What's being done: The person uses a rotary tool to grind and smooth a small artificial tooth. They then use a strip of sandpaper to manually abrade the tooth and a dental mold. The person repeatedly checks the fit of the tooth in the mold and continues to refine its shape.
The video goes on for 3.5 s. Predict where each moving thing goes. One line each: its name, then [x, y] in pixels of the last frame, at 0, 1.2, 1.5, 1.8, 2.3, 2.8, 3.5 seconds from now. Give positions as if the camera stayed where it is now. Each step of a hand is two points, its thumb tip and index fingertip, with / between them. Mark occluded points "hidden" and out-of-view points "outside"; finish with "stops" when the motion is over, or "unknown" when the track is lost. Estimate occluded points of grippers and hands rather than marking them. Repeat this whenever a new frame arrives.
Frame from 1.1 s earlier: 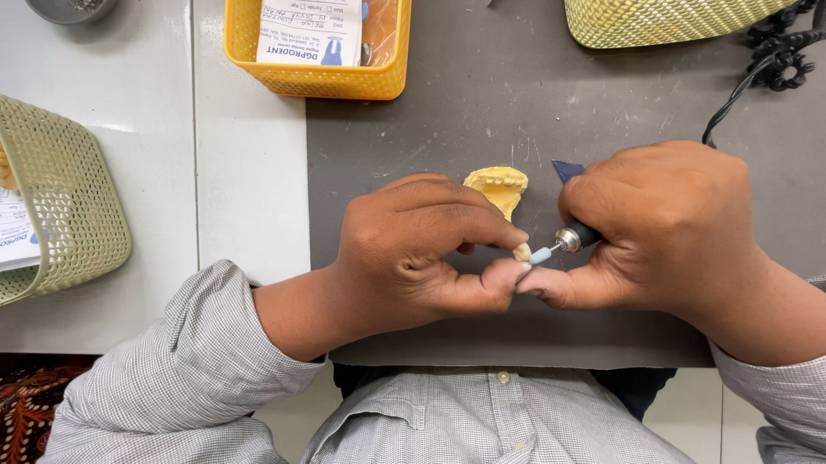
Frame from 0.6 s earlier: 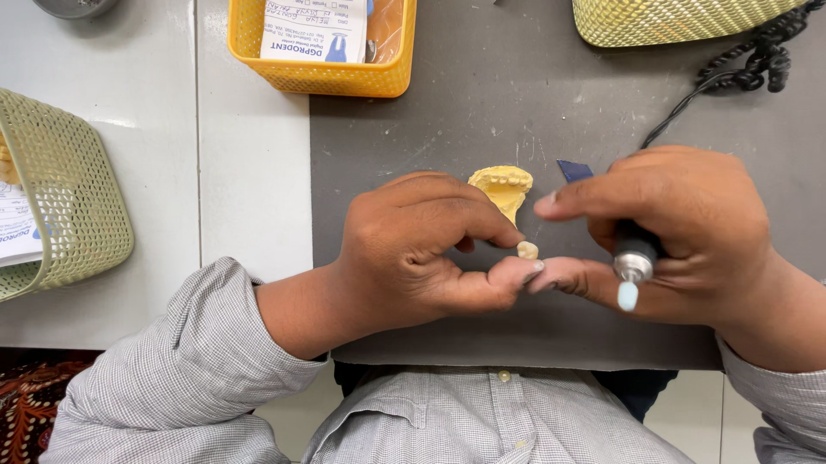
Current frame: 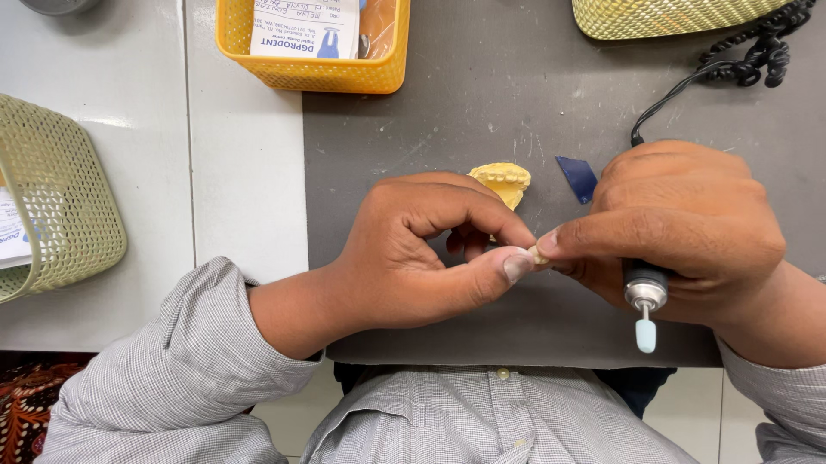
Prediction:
black rotary tool with blue tip: [645, 277] [591, 228] [590, 230] [589, 231] [589, 229] [595, 234] [590, 240]
right hand: [547, 261]/[555, 241] [519, 268]/[596, 222] [515, 266]/[596, 223] [514, 267]/[593, 223] [517, 264]/[595, 221] [520, 267]/[599, 225] [519, 270]/[598, 231]

